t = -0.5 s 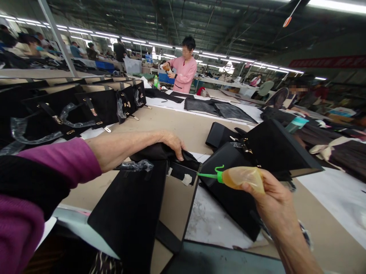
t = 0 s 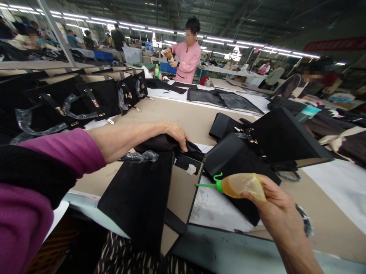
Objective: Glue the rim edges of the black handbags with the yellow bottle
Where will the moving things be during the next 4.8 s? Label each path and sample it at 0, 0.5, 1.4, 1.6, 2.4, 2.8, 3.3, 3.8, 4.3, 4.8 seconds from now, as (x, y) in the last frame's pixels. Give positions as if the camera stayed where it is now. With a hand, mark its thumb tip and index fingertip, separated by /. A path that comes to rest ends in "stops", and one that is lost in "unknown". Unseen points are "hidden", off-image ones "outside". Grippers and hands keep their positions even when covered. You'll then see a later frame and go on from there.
yellow glue bottle with green nozzle: (242, 186) (235, 210) (208, 180) (195, 173) (188, 170) (187, 176) (185, 185) (179, 201) (172, 222) (178, 224)
black handbag with plastic-wrapped handles: (153, 194) (155, 193) (133, 161) (123, 177) (118, 185) (116, 189) (115, 194) (115, 195) (118, 193) (118, 192)
left hand: (184, 152)/(187, 153) (186, 154)/(188, 154) (157, 140)/(156, 142) (151, 144)/(151, 143) (145, 149)/(146, 150) (142, 155)/(143, 155) (138, 159)/(141, 159) (139, 159)/(142, 158) (141, 157)/(144, 156) (142, 156)/(145, 155)
right hand: (241, 189)/(243, 180) (233, 212)/(232, 204) (210, 180)/(211, 172) (195, 173)/(198, 165) (187, 170)/(190, 164) (186, 176)/(188, 170) (183, 185)/(185, 178) (176, 202)/(179, 192) (169, 227)/(171, 214) (176, 223)/(179, 212)

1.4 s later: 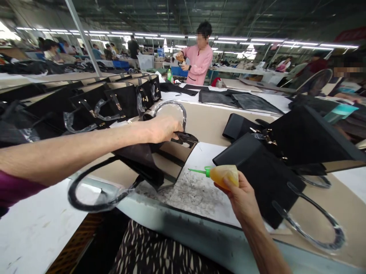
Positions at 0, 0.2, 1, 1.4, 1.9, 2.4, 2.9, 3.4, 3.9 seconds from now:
yellow glue bottle with green nozzle: (224, 177) (211, 170) (203, 167) (202, 173) (200, 182) (196, 194) (190, 212) (196, 215) (196, 222)
black handbag with plastic-wrapped handles: (154, 156) (146, 170) (143, 176) (141, 179) (141, 183) (141, 183) (143, 183) (143, 182) (144, 181)
left hand: (175, 138)/(174, 139) (169, 141)/(169, 141) (165, 146)/(165, 147) (162, 150)/(163, 151) (159, 154)/(161, 155) (160, 154)/(162, 154) (162, 152)/(164, 152) stops
right hand: (226, 176)/(226, 170) (211, 169)/(213, 163) (202, 167)/(204, 162) (202, 173)/(203, 168) (199, 181)/(200, 175) (194, 195)/(195, 187) (188, 215)/(189, 206) (194, 213)/(196, 205) (194, 221)/(195, 212)

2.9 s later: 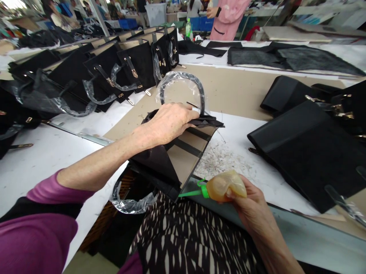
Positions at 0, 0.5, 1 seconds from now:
yellow glue bottle with green nozzle: (225, 186) (230, 189) (231, 196)
right hand: (224, 189)/(223, 180) (229, 188)/(228, 180) (231, 196)/(228, 186)

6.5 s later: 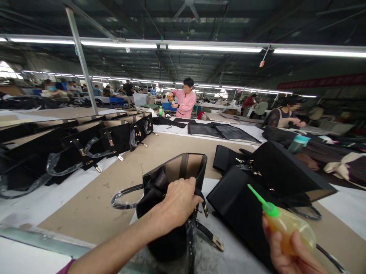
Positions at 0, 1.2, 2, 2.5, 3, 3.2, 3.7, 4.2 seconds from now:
yellow glue bottle with green nozzle: (290, 231) (210, 159) (207, 161) (214, 160) (240, 179) (242, 185) (236, 181) (233, 185)
black handbag with plastic-wrapped handles: (170, 204) (180, 208) (183, 210) (185, 211) (140, 224) (138, 236) (143, 235) (145, 238)
left hand: (199, 198)/(193, 187) (168, 180)/(159, 172) unknown
right hand: (283, 241)/(279, 218) (208, 159)/(206, 152) (204, 161)/(203, 155) (213, 160)/(210, 153) (236, 178)/(238, 169) (240, 188)/(240, 174) (236, 183)/(235, 173) (233, 186)/(234, 175)

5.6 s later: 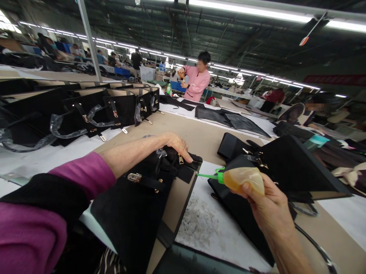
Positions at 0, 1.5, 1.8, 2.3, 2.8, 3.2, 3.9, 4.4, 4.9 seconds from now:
yellow glue bottle with green nozzle: (243, 180) (226, 214) (219, 227) (220, 222) (212, 196) (208, 185) (206, 196) (205, 202) (206, 215)
black handbag with plastic-wrapped handles: (146, 207) (149, 207) (149, 203) (156, 184) (147, 171) (146, 176) (140, 195) (139, 201) (138, 200)
left hand: (193, 166)/(179, 159) (193, 169)/(182, 166) (193, 170)/(182, 166) (194, 156)/(185, 150) (176, 161)/(171, 161) (172, 168)/(169, 167) (162, 191)/(163, 185) (157, 202)/(162, 190) (159, 201)/(163, 189)
right hand: (243, 183)/(243, 173) (225, 218)/(226, 207) (217, 232)/(218, 218) (221, 224)/(219, 211) (213, 196)/(215, 188) (207, 186)/(210, 179) (207, 196)/(207, 189) (206, 202)/(206, 194) (207, 215)/(205, 204)

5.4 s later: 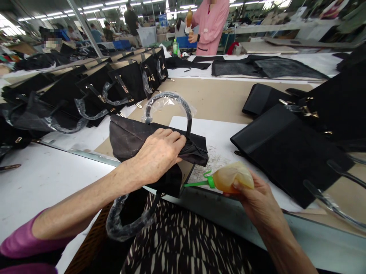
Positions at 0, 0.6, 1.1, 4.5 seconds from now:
yellow glue bottle with green nozzle: (233, 179) (231, 186) (227, 188) hidden
black handbag with plastic-wrapped handles: (159, 158) (159, 159) (160, 158) outside
left hand: (180, 156)/(181, 146) (179, 157)/(182, 146) (180, 157)/(181, 147) outside
right hand: (232, 178)/(229, 168) (229, 186)/(227, 176) (226, 187)/(224, 178) unknown

